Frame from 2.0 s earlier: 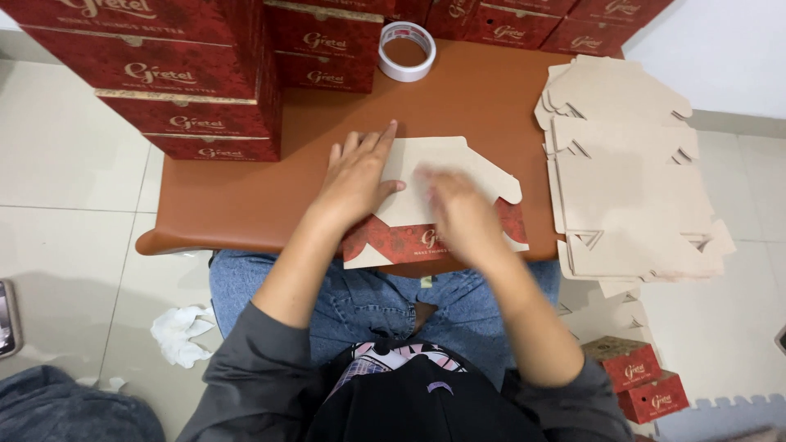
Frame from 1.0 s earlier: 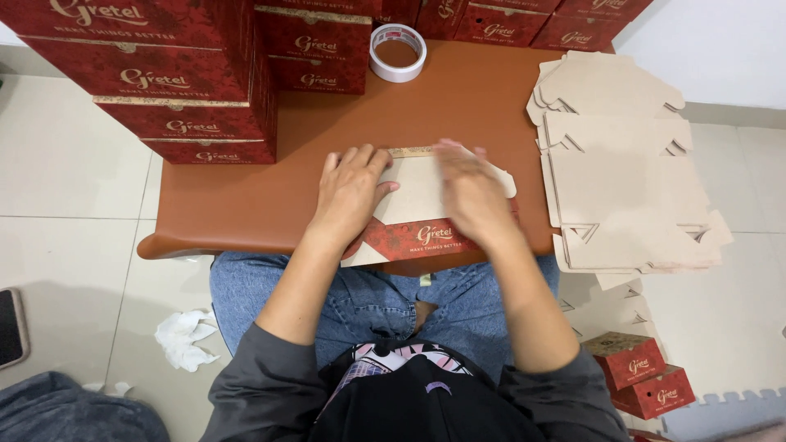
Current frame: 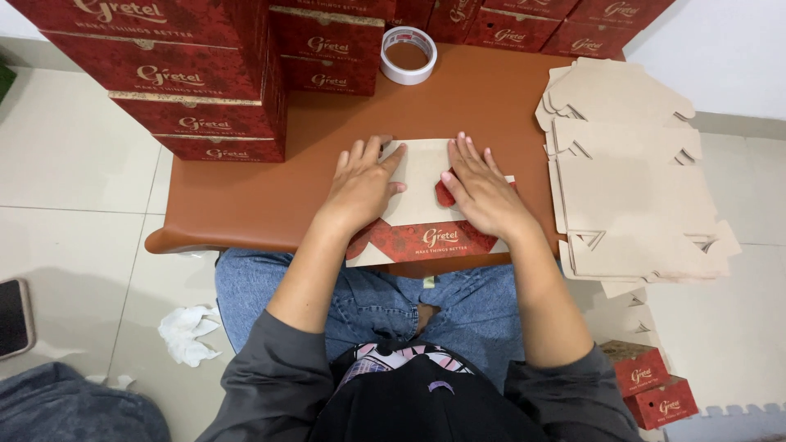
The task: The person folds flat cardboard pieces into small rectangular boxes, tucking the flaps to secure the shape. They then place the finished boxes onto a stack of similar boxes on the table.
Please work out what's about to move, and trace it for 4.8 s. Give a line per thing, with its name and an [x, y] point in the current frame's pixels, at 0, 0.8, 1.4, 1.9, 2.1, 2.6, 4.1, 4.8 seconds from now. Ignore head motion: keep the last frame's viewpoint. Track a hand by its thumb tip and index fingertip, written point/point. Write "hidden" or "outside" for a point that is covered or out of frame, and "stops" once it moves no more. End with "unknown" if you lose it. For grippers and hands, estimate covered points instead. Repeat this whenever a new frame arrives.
red and tan foldable cardboard box: [427, 209] [442, 202] [439, 203] [449, 200] [458, 184] [454, 181] [480, 194] [478, 194]
left hand: [401, 188]/[402, 150] [396, 215]/[380, 155] [421, 182]/[407, 134] [374, 153]/[370, 144] [342, 171]/[331, 159] [380, 174]/[382, 148] [470, 228]/[460, 179] [475, 223]/[443, 169]
right hand: [442, 177]/[449, 147] [448, 240]/[461, 193] [437, 249]/[462, 191] [507, 230]/[486, 221] [561, 181]/[539, 179] [450, 225]/[450, 179] [483, 213]/[507, 170] [483, 215]/[495, 185]

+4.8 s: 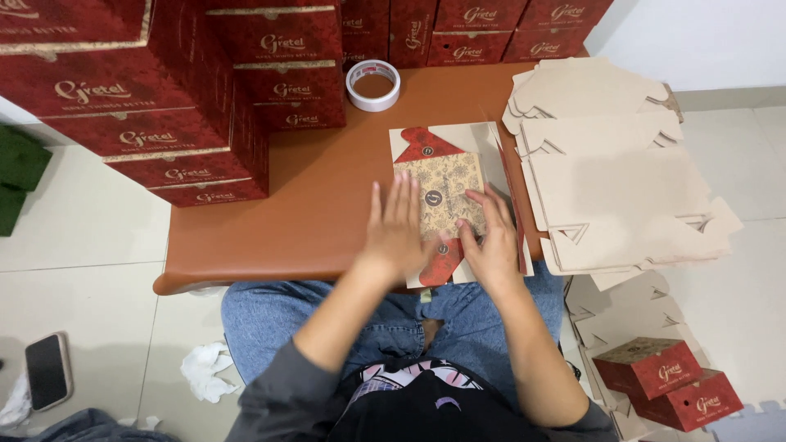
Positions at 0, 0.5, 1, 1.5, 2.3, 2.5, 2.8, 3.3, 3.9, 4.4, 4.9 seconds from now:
red and tan foldable cardboard box: [452, 203] [430, 196] [399, 213] [404, 214] [390, 221] [376, 215] [378, 217] [379, 217] [371, 211] [366, 206] [380, 200]
left hand: [452, 231]/[417, 184] [432, 250]/[410, 194] [310, 246]/[272, 204] [439, 318]/[456, 280] [441, 262]/[446, 253] [432, 229]/[445, 209] [435, 277]/[440, 243] [387, 331]/[396, 261] [347, 263]/[349, 248] [307, 307]/[325, 275] [339, 263]/[327, 225]
right hand: [461, 223]/[467, 192] [458, 221]/[448, 183] [534, 252]/[489, 244] [530, 263]/[505, 259] [500, 247]/[494, 232] [499, 230]/[511, 194] [481, 266]/[492, 234] [455, 278]/[451, 250] [387, 294]/[382, 255] [398, 282]/[381, 256] [382, 283]/[374, 251]

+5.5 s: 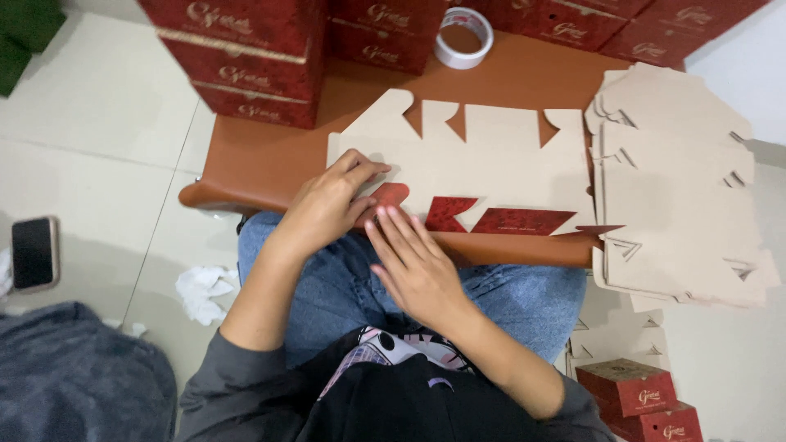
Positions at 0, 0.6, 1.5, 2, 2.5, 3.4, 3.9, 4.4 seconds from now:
red and tan foldable cardboard box: [461, 169] [460, 178] [445, 179] [444, 179] [441, 186] [431, 182] stops
left hand: [370, 206]/[385, 173] [356, 211]/[363, 155] [493, 282]/[522, 244] [480, 287]/[519, 244] stops
right hand: [371, 265]/[364, 223] [575, 262]/[577, 236] [559, 226]/[538, 209] [541, 175]/[548, 144] [548, 184]/[525, 199] [487, 152]/[474, 126] [472, 194]/[455, 182] [444, 136]/[434, 118]

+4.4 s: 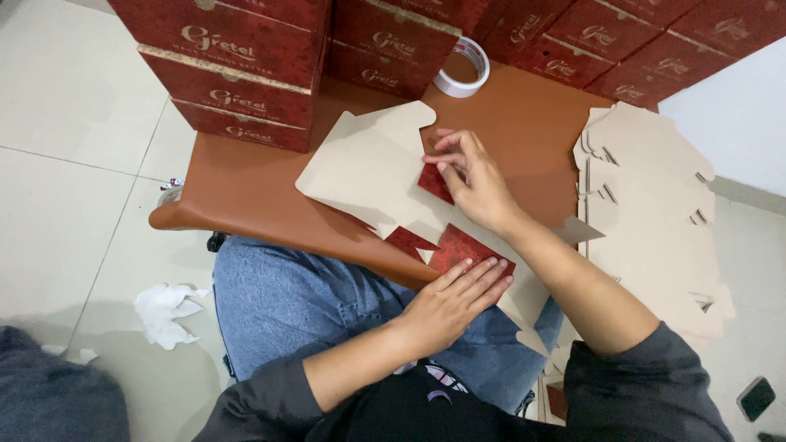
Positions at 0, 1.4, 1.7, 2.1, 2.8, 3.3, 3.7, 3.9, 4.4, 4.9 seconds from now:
red and tan foldable cardboard box: [430, 215] [439, 214] [458, 215] [462, 219] [457, 216] [530, 257] [512, 212] [504, 207] [492, 203] [496, 204]
left hand: [467, 317]/[509, 278] [487, 284]/[519, 248] [488, 273]/[495, 255] [502, 277]/[496, 276] [515, 289]/[504, 294] [504, 326]/[500, 340] [466, 289]/[480, 263] [470, 308]/[477, 282] [445, 282]/[437, 285] [472, 276]/[482, 264]
right hand: [443, 165]/[436, 146] [588, 274]/[560, 220] [536, 357]/[541, 329] [527, 310]/[527, 305] [505, 306]/[502, 301] [615, 328]/[597, 324] [488, 290]/[483, 283] [518, 258]/[500, 241] [490, 256]/[489, 260] [502, 254]/[487, 265]

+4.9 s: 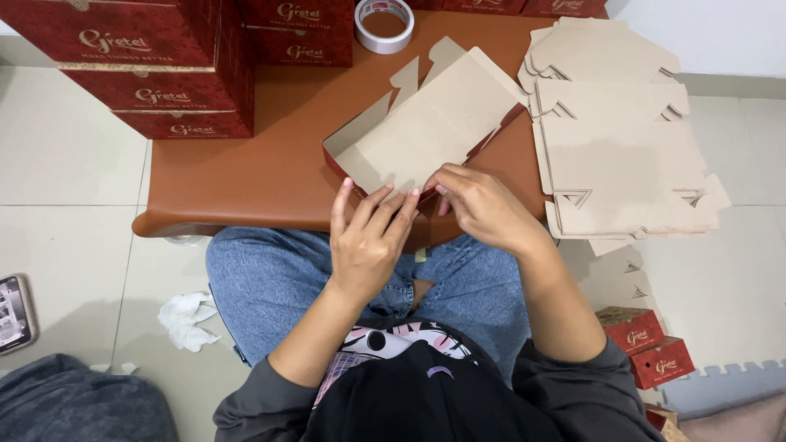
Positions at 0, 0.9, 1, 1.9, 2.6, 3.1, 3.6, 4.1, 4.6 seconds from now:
left hand: [414, 209]/[418, 195] [409, 207]/[415, 196] [408, 208]/[415, 196] [417, 209]/[426, 195] [408, 234]/[436, 210] [425, 206]/[419, 205] [417, 202]/[411, 204] [412, 195]/[415, 196] [351, 138]/[371, 134]
right hand: [442, 184]/[432, 199] [454, 172]/[464, 166] [456, 167]/[464, 165] [459, 170]/[451, 179] [519, 161]/[478, 133] [467, 210]/[456, 203] [467, 212]/[458, 209] [446, 229]/[439, 209] [453, 215]/[453, 200]

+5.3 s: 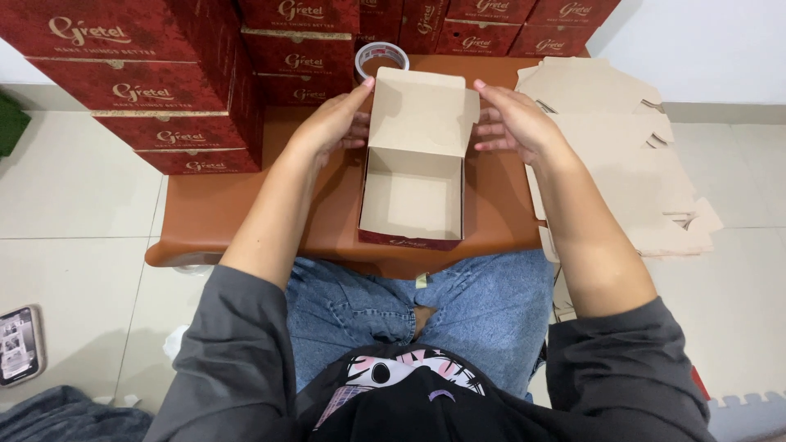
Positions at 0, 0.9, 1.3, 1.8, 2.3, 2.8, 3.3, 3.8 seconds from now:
red and tan foldable cardboard box: [415, 166] [425, 193] [428, 194] [432, 195] [431, 197] stops
left hand: [367, 75]/[378, 92] [377, 207]/[382, 147] [367, 214]/[381, 155] [379, 211]/[383, 152] [419, 252]/[404, 188] [411, 243]/[419, 225] [410, 243]/[415, 231] [402, 245]/[407, 233]
right hand: [474, 83]/[468, 96] [464, 208]/[489, 160] [472, 206]/[492, 166] [465, 205]/[487, 166] [471, 237]/[466, 186] [468, 226]/[457, 206] [469, 228]/[454, 213] [464, 239]/[458, 214]

